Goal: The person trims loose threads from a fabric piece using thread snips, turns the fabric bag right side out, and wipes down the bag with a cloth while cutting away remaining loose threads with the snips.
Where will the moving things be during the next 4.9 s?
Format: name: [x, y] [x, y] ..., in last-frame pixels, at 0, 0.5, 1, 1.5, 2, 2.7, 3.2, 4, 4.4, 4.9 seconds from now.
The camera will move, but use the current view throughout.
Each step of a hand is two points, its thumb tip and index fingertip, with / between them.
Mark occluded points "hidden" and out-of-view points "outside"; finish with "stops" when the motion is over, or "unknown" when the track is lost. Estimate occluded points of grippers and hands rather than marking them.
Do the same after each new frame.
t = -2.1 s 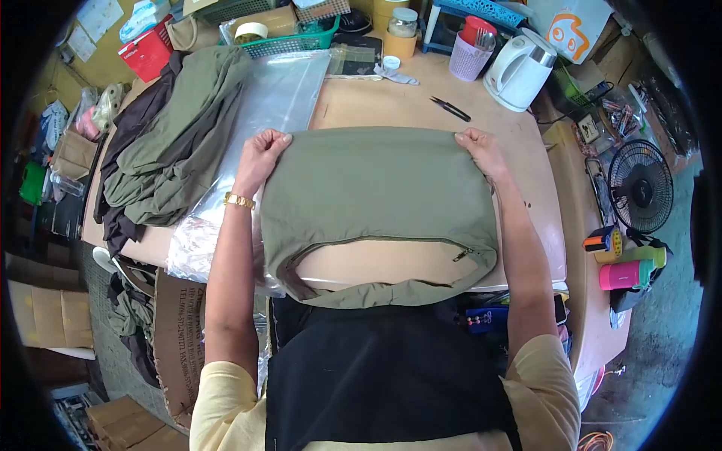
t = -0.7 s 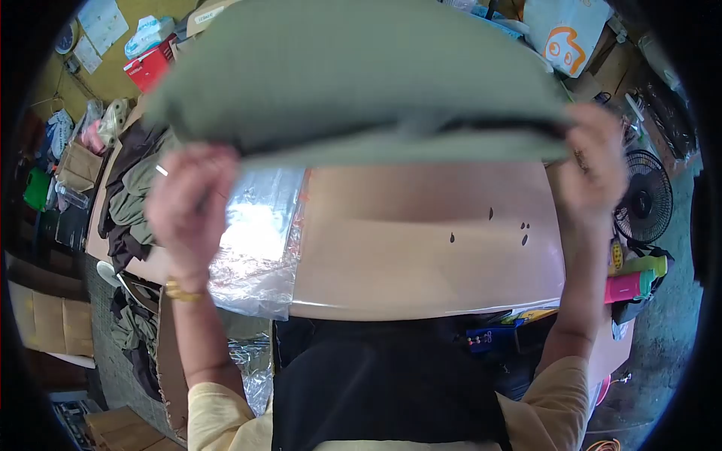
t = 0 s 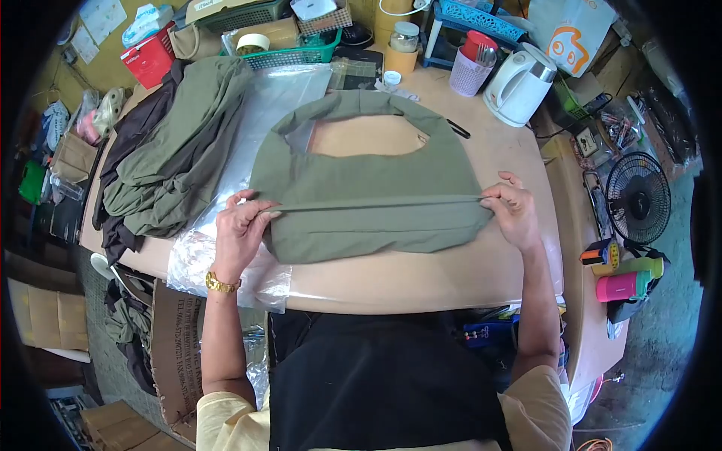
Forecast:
olive green fabric shoulder bag: [370, 197] [373, 222] [382, 207] [333, 229] [387, 218] [387, 220] [381, 220] [383, 219] [385, 218] [379, 229]
small grey wiping cloth: [400, 94] [400, 94] [400, 94] [400, 94] [400, 94] [400, 94] [400, 94] [400, 94] [400, 94] [417, 128]
left hand: [271, 208]/[273, 206] [291, 198]/[284, 207] [294, 254]/[280, 253] [292, 253]/[259, 228] [364, 251]/[367, 228] [304, 258]/[307, 257] [354, 234]/[344, 195] [291, 149]/[286, 137] [366, 219]/[358, 183] [387, 248]/[376, 200]
right hand: [482, 203]/[486, 200] [489, 221]/[487, 218] [295, 211]/[305, 204] [322, 220]/[326, 191] [431, 261]/[439, 236] [473, 262]/[473, 263] [406, 249]/[416, 210] [469, 164]/[476, 150] [434, 111]/[433, 105] [422, 114]/[424, 114]

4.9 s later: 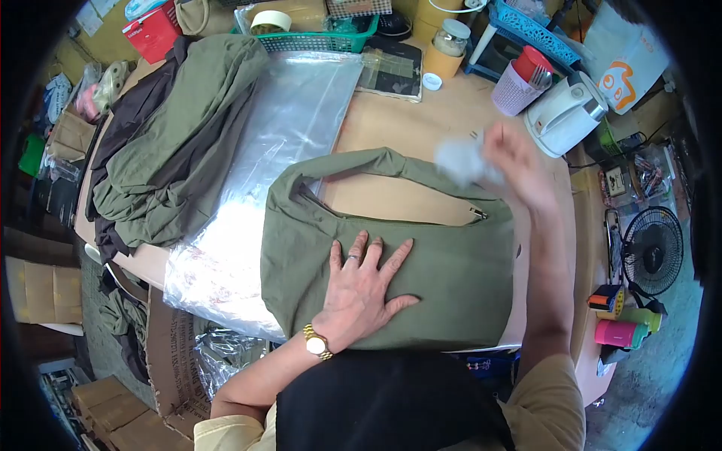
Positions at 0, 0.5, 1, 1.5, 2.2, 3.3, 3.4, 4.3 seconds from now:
olive green fabric shoulder bag: [406, 276] [405, 280] [405, 280] [401, 283] [403, 282] [401, 294] [401, 295] [383, 293]
small grey wiping cloth: [465, 161] [398, 226] [411, 232] [383, 227] [388, 223] [403, 243] [385, 238] [389, 235]
left hand: [412, 298]/[407, 243] [414, 291]/[403, 239] [413, 291]/[401, 240] [413, 290]/[398, 244] [414, 287]/[397, 240] [389, 286]/[391, 252] [388, 286]/[391, 252] [323, 247]/[324, 232]
right hand: [477, 150]/[479, 150] [417, 235]/[411, 228] [417, 242]/[411, 233] [398, 235]/[395, 230] [403, 234]/[401, 228] [410, 244]/[407, 245] [401, 244]/[397, 245] [396, 240]/[398, 236]

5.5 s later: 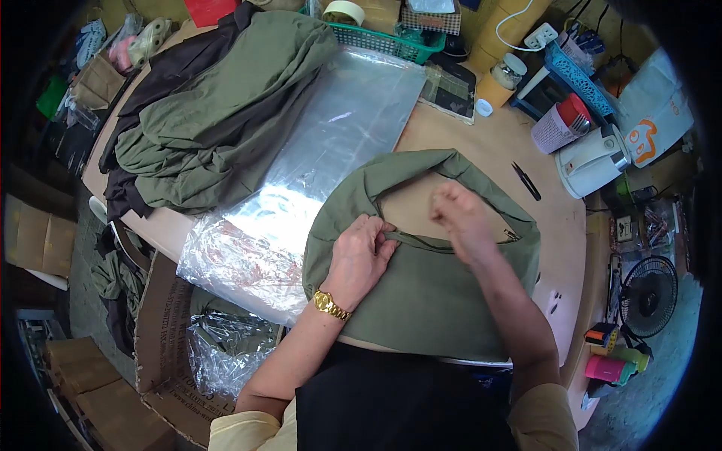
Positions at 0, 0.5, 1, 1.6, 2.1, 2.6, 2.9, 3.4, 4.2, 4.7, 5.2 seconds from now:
black thread snips: [527, 182] [528, 171] [431, 247] [426, 245] [425, 245] [430, 238] [425, 248] [429, 243] [441, 226] [423, 240] [426, 242]
left hand: [391, 242]/[391, 226] [398, 236]/[394, 226] [397, 238]/[391, 233] [396, 238]/[392, 232] [397, 237]/[393, 233] [398, 237]/[393, 233] [391, 231]/[389, 244] [384, 231]/[403, 248] [382, 232]/[404, 245] stops
right hand: [433, 197]/[433, 204] [531, 169]/[530, 164] [421, 252]/[437, 236] [413, 247]/[436, 234] [410, 246]/[435, 235] [418, 239]/[431, 227] [421, 246]/[422, 235] [421, 246]/[425, 232] [422, 230]/[429, 218] [412, 245]/[431, 231] [411, 242]/[433, 234]

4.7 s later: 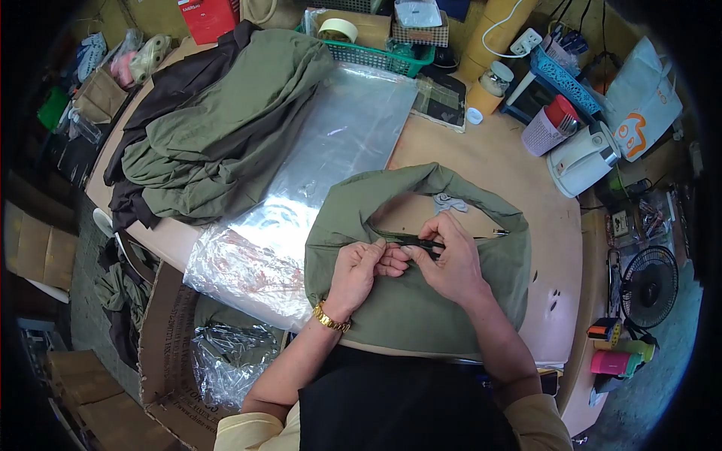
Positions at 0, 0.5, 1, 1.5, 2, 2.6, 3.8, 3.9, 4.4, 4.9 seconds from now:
olive green fabric shoulder bag: [412, 293] [412, 295] [415, 290] [433, 285] [437, 291] [444, 288] [439, 300] stops
black thread snips: [420, 242] [423, 244] [447, 209] [530, 187] stops
small grey wiping cloth: [450, 203] [450, 203] [450, 203] [453, 204] [494, 148] [495, 134] [509, 235] [470, 244] [436, 251] [435, 253]
left hand: [380, 234]/[400, 248] [381, 235]/[398, 245] [380, 235]/[401, 245] [432, 289]/[436, 251] [431, 294]/[439, 252] [433, 287]/[428, 230] [430, 292]/[438, 261] stops
right hand: [409, 246]/[426, 232] [408, 244]/[428, 235] [449, 213]/[459, 205] [466, 207]/[467, 198] [493, 153]/[494, 147] [555, 252]/[555, 245] [498, 212]/[501, 207] [472, 241]/[477, 236] [456, 261]/[448, 256] [452, 257]/[448, 258]

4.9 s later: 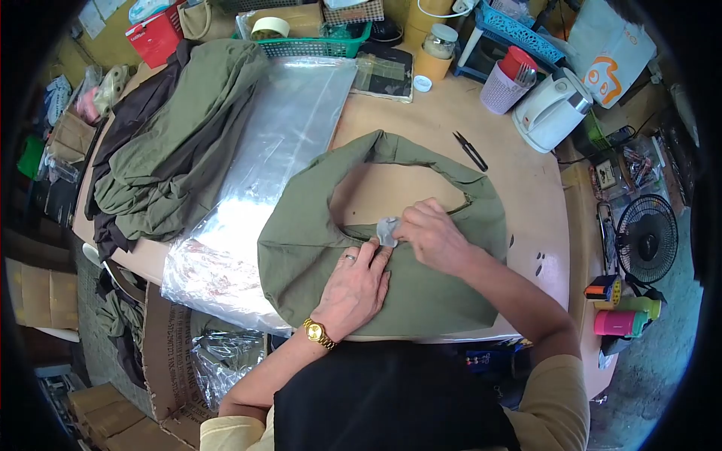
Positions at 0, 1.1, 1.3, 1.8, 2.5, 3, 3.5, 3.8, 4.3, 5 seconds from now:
small grey wiping cloth: [388, 231] [387, 210] [420, 120] [415, 115] stops
left hand: [385, 273]/[390, 241] [347, 221]/[353, 202] [319, 164]/[325, 152] [283, 178]/[286, 179] [277, 177]/[283, 167] [435, 230]/[434, 221] [457, 206]/[457, 193] [455, 206]/[452, 187] [456, 208]/[448, 201] [458, 204]/[453, 198]
right hand: [404, 233]/[399, 234] [406, 210]/[405, 205] [435, 127]/[441, 119] [487, 196]/[489, 186] [508, 213]/[511, 205] [472, 208]/[473, 196] [478, 206]/[484, 194] [470, 207]/[476, 197] [474, 205]/[475, 201] [473, 209]/[474, 209]

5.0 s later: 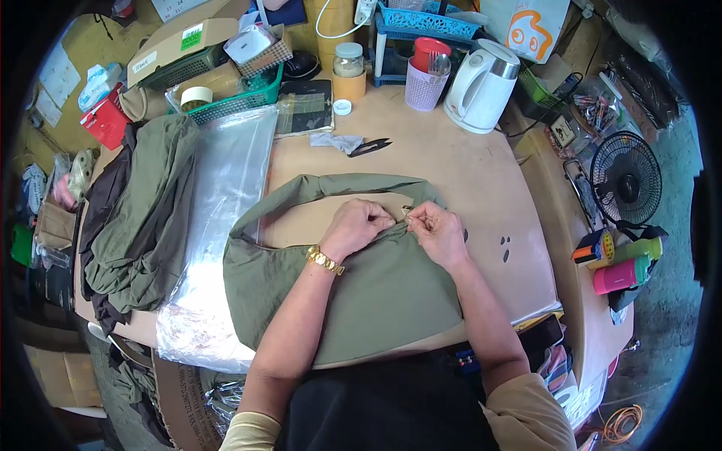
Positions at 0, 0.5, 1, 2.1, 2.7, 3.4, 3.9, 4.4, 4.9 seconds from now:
olive green fabric shoulder bag: [355, 297] [354, 298] [352, 297] [339, 290] [334, 302] [335, 298] [325, 297] [342, 293] [323, 298]
left hand: [391, 218]/[387, 212] [388, 204]/[385, 213] [303, 180]/[303, 183] [192, 343]/[201, 354] [280, 265]/[283, 251] [227, 275]/[218, 275] [217, 271]/[200, 271] [313, 207]/[331, 209] [308, 231]/[317, 230]
right hand: [411, 217]/[412, 216] [411, 216]/[413, 216] [415, 210]/[413, 210] [412, 212]/[411, 208] [352, 246]/[348, 223] [444, 217]/[442, 213] [441, 215]/[444, 210] [320, 202]/[324, 174] [307, 205]/[325, 216]

